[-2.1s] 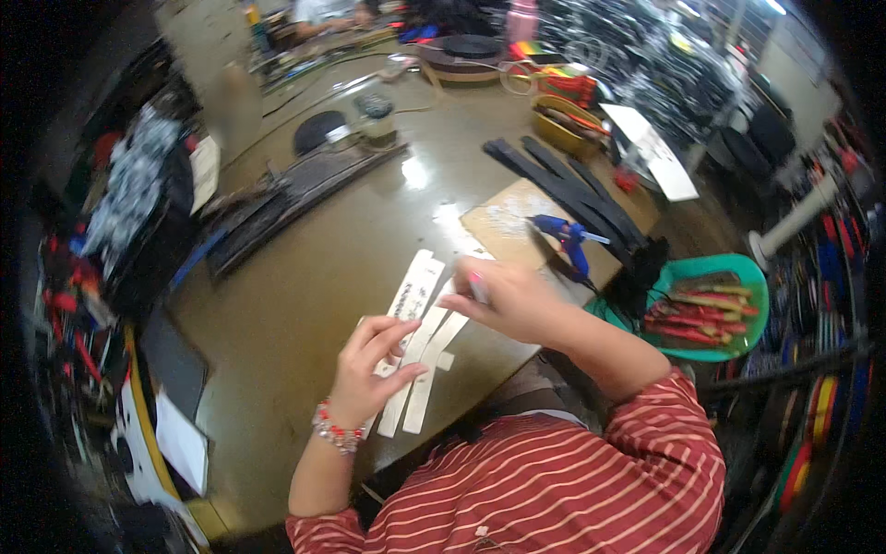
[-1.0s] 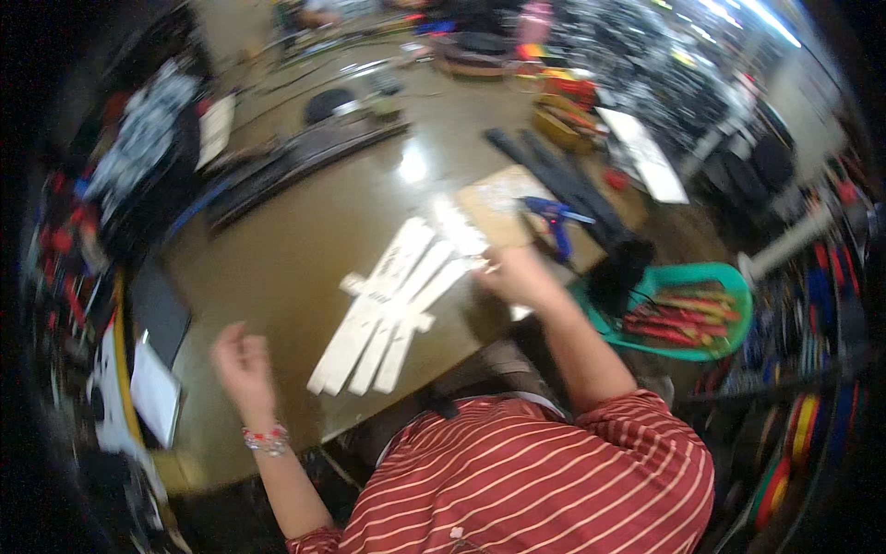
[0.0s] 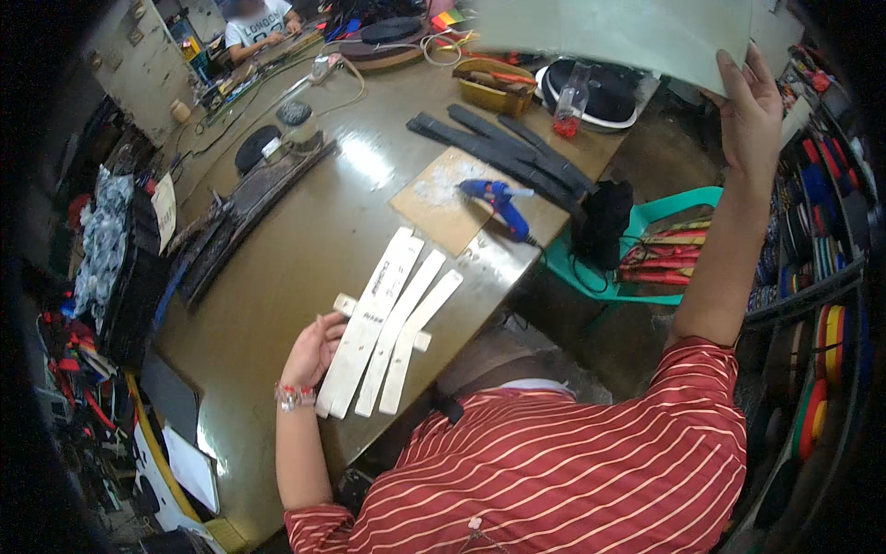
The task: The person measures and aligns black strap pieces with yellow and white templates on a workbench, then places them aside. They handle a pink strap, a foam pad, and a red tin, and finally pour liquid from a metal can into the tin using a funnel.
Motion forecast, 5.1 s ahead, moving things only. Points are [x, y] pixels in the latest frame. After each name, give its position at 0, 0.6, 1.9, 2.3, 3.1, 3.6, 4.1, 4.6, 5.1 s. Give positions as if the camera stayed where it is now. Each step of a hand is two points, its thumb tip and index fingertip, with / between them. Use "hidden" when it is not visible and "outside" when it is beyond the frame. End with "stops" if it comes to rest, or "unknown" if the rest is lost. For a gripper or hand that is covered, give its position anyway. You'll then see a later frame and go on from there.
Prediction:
white and yellow strap template: [383, 325] [341, 344] [182, 442] outside [364, 341] [451, 310] [538, 345] [487, 327] [440, 342]
white labelled card: [623, 35] [404, 338] [221, 362] [195, 531] [415, 338] [465, 301] [547, 333] [496, 315] [445, 329]
clear plastic bag of templates: [667, 253] [667, 253] [693, 24] [224, 252] [284, 320] [290, 342] [320, 334] [323, 344] [323, 349]
left hand: [325, 319]/[343, 314] [336, 360]/[337, 337] [218, 433]/[209, 416] outside [359, 373]/[374, 351] [389, 363]/[376, 334] [407, 376]/[405, 362] [408, 409]/[404, 363] [419, 406]/[417, 361]
right hand: [713, 60]/[710, 40] [588, 150]/[602, 124] unknown

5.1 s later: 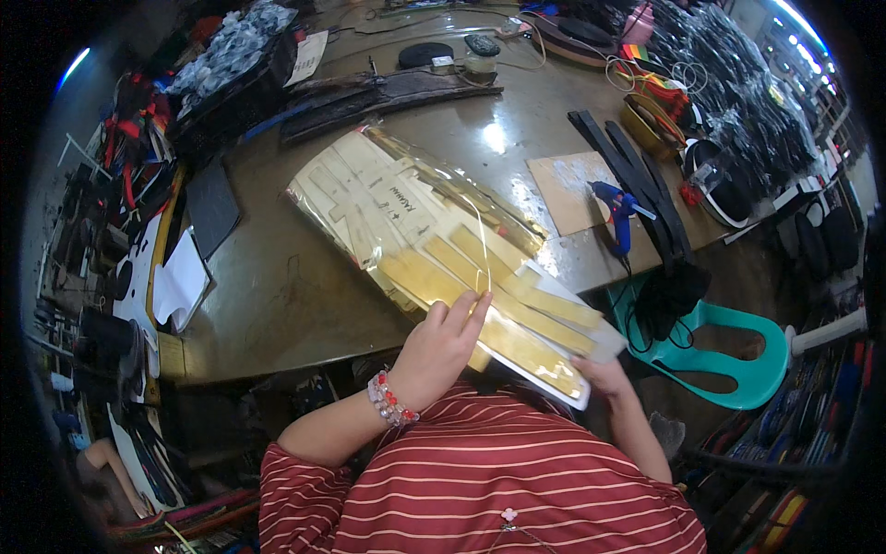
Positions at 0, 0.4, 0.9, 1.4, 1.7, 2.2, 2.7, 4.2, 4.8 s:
white and yellow strap template: [496, 305] [491, 276] [395, 224] [460, 256] [402, 229] [379, 189] hidden hidden hidden
white labelled card: [507, 296] [499, 265] [403, 213] [467, 247] [409, 219] [396, 195] hidden hidden hidden
clear plastic bag of templates: [413, 233] [402, 221] [401, 218] [406, 229] [403, 225] [401, 222] [402, 119] [736, 345] [723, 358]
left hand: [459, 338]/[488, 295] [456, 337]/[482, 297] [463, 343]/[490, 305] [467, 355]/[493, 331] [472, 356]/[500, 334] [384, 263]/[397, 245] [201, 33]/[233, 6] [612, 529]/[663, 538] [463, 496]/[502, 523]
right hand: [569, 360]/[566, 331] [552, 322]/[553, 296] [448, 251]/[450, 242] [529, 319]/[531, 303] [460, 280]/[462, 276] [543, 314]/[569, 264] [584, 132]/[565, 51] [772, 335]/[773, 352] [786, 365]/[795, 367]

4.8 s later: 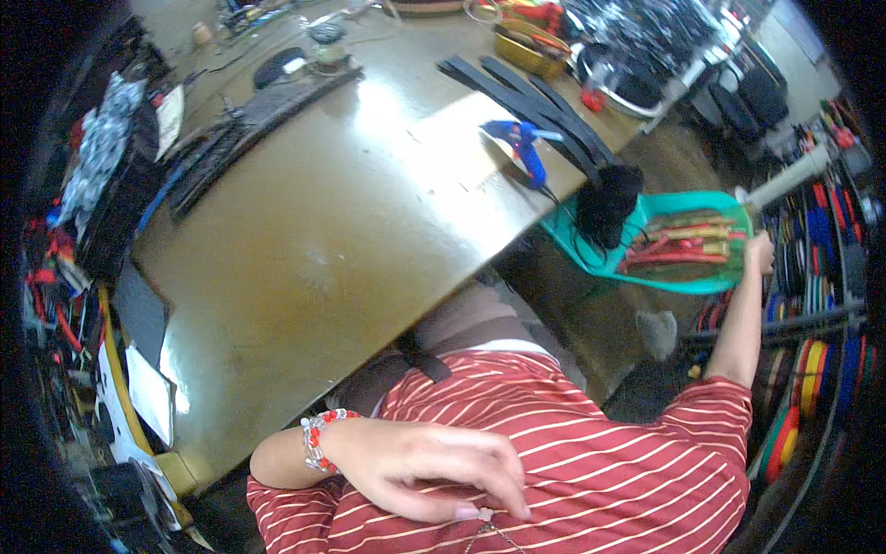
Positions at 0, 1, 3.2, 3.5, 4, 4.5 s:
thin dark grey sheet: [141, 312] [143, 310] [465, 52] stops
thick pitted dark pad: [648, 391] hidden [659, 425] [652, 417] [774, 430] [714, 107]
left hand: [467, 517]/[517, 527] [152, 340]/[145, 351] [329, 183]/[330, 170] [323, 182]/[325, 172] [364, 154]/[365, 137] [466, 151]/[506, 116]
right hand: [753, 232]/[762, 230] [452, 250]/[443, 239] [672, 465]/[678, 488] [689, 418]/[693, 426] [783, 500]/[788, 494] [841, 341]/[845, 333]

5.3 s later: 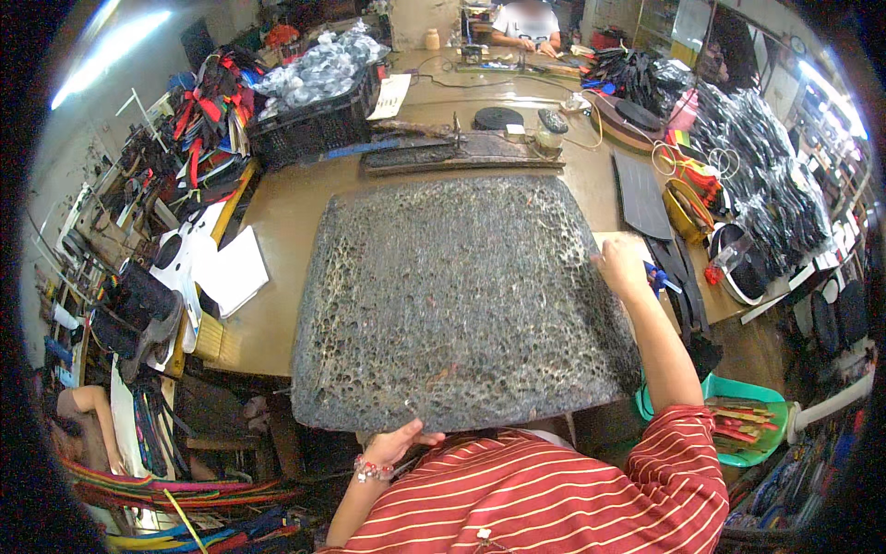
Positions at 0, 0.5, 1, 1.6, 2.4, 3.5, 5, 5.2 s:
thick pitted dark pad: [460, 298] [443, 309] stops
red wax tin: hidden hidden outside outside [395, 330] [404, 332] [429, 334] [429, 334]
left hand: [417, 422]/[430, 414] [409, 453]/[399, 456] outside unknown
right hand: [590, 259]/[606, 256] [449, 421]/[413, 391] [462, 388]/[419, 373] [454, 399]/[417, 381] [469, 322]/[448, 311] [428, 361]/[424, 315] [409, 485]/[400, 483] [422, 517]/[390, 506]

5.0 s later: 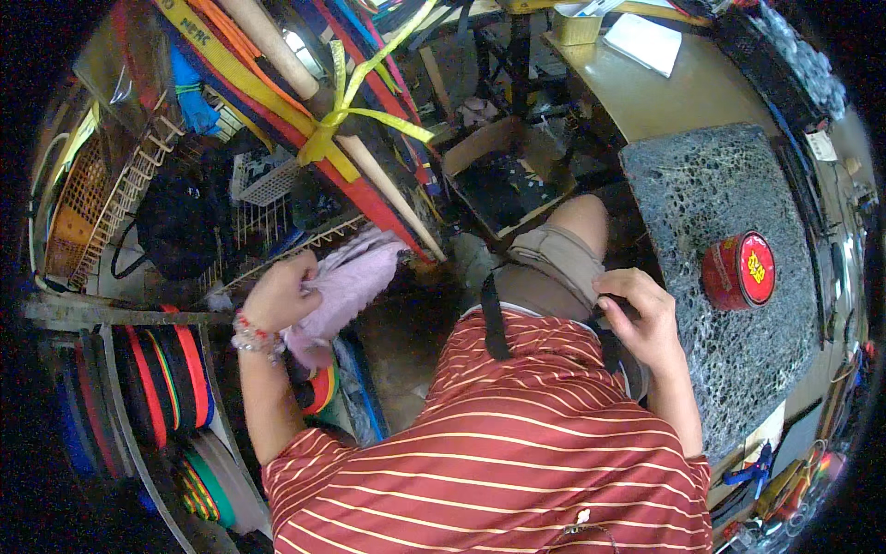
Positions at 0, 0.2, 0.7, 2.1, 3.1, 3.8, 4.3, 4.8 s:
pink quilted handbag: [343, 291] [361, 348] [567, 267] [529, 261] [511, 285] [616, 268] stops
left hand: [311, 295]/[308, 277] [304, 336]/[308, 309] [465, 292]/[486, 244] [519, 286]/[532, 249] [557, 340]/[555, 327] [347, 231]/[350, 231] [335, 223]/[339, 224] [312, 229]/[315, 226]
right hand: [602, 300]/[606, 290] [586, 330]/[593, 289] [659, 330]/[664, 300] [666, 287]/[671, 289] [558, 348]/[556, 284] [649, 283]/[649, 260] [644, 280]/[643, 257] [645, 276]/[646, 259]

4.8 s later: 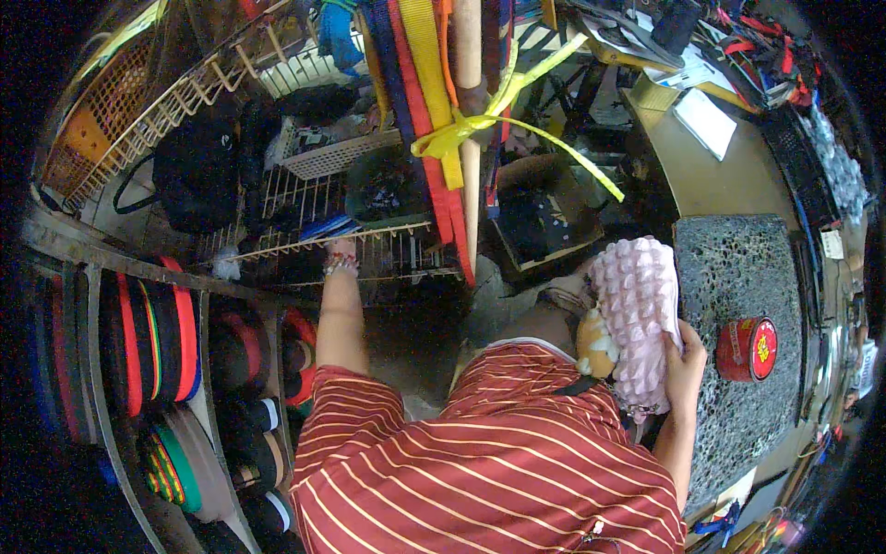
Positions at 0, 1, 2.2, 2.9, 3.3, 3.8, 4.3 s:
pink quilted handbag: [638, 321] [644, 323] [644, 329] [646, 320] [544, 328] [372, 277] [377, 245]
left hand: [338, 216]/[340, 213] [390, 223]/[388, 221] [339, 243]/[337, 241] [477, 296]/[466, 293] [529, 382]/[542, 331] [347, 277]/[355, 267] [359, 241]/[354, 227]
right hand: [668, 339]/[671, 323] [673, 348]/[678, 333] [671, 355]/[676, 338] [679, 347]/[681, 325] [577, 386]/[558, 361] [594, 366]/[587, 342] [608, 370]/[599, 351]

